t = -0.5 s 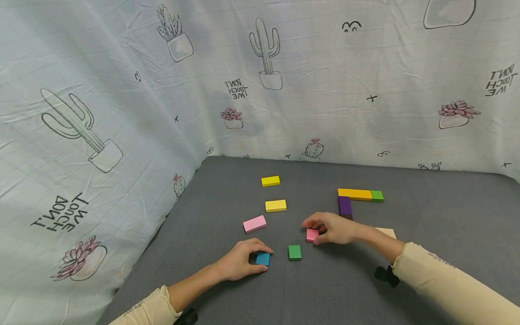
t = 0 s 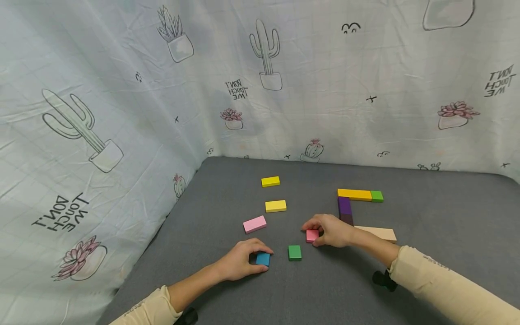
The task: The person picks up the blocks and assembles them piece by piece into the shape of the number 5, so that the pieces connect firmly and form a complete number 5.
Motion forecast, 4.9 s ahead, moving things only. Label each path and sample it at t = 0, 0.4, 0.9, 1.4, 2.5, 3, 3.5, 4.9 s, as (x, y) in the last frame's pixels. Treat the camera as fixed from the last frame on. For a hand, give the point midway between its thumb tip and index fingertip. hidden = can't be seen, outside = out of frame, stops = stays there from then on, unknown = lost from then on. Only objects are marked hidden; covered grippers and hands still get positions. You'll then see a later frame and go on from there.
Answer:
small coral pink square block: (312, 236) (314, 227) (339, 214) (379, 215) (402, 235) stops
right hand: (306, 239) (309, 230) (334, 217) (373, 216) (395, 237) (395, 236) (393, 225) (308, 186)

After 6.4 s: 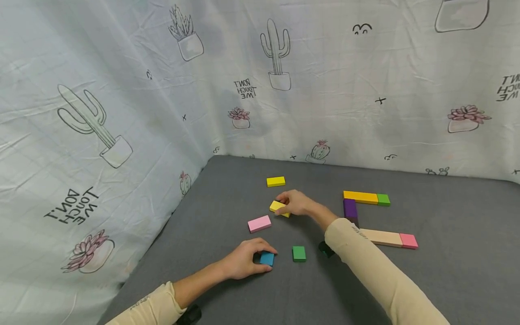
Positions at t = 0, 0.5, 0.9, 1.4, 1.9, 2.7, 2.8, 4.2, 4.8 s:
pale yellow rectangular block: (279, 209) (282, 203) (298, 195) (324, 195) (354, 196) (411, 226) (417, 235) (413, 261) (405, 257)
right hand: (274, 208) (278, 202) (293, 189) (322, 190) (352, 193) (416, 221) (422, 230) (415, 258) (411, 254)

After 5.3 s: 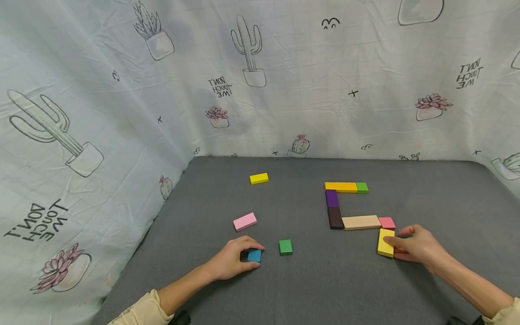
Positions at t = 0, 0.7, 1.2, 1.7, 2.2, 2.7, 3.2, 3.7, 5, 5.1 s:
right hand: (393, 239) (397, 239) (396, 239) (399, 233) (390, 198) (356, 168) (326, 158) (301, 160) (268, 163) (268, 164)

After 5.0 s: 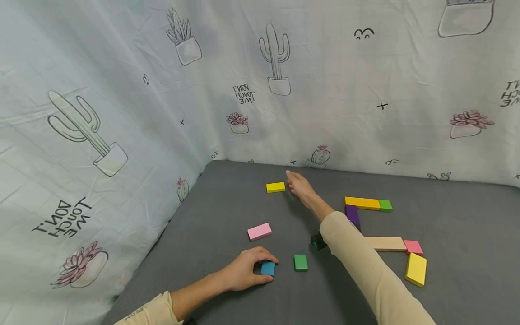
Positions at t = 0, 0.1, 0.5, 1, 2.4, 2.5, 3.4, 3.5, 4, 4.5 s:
bright yellow rectangular block: (275, 187) (275, 187) (275, 187) (275, 189) (273, 190) (273, 189) (292, 188) (296, 187) (309, 185) (325, 193)
right hand: (287, 172) (286, 173) (282, 174) (281, 180) (272, 190) (272, 190) (289, 184) (292, 183) (306, 181) (322, 190)

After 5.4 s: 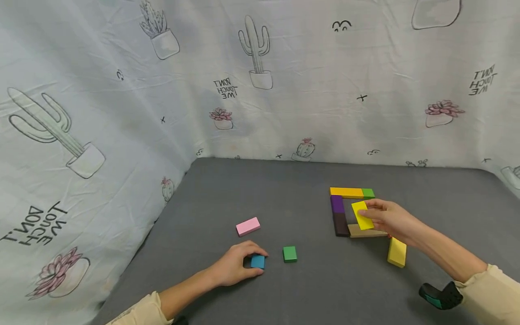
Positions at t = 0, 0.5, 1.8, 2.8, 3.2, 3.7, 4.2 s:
bright yellow rectangular block: (362, 216) (392, 233) (399, 275) (400, 272) (399, 272) (395, 267) (395, 267)
right hand: (360, 209) (390, 229) (403, 281) (406, 272) (404, 272) (405, 267) (398, 227)

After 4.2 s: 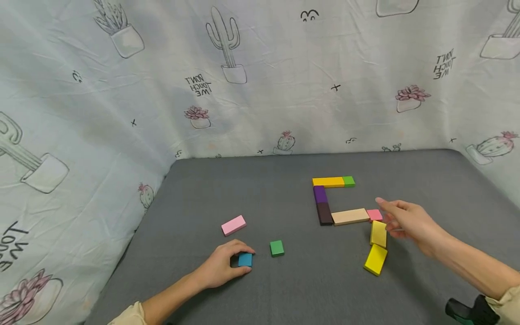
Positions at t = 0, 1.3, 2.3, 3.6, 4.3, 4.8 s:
right hand: (378, 212) (282, 192) (243, 195) (227, 216) (228, 230) (229, 227)

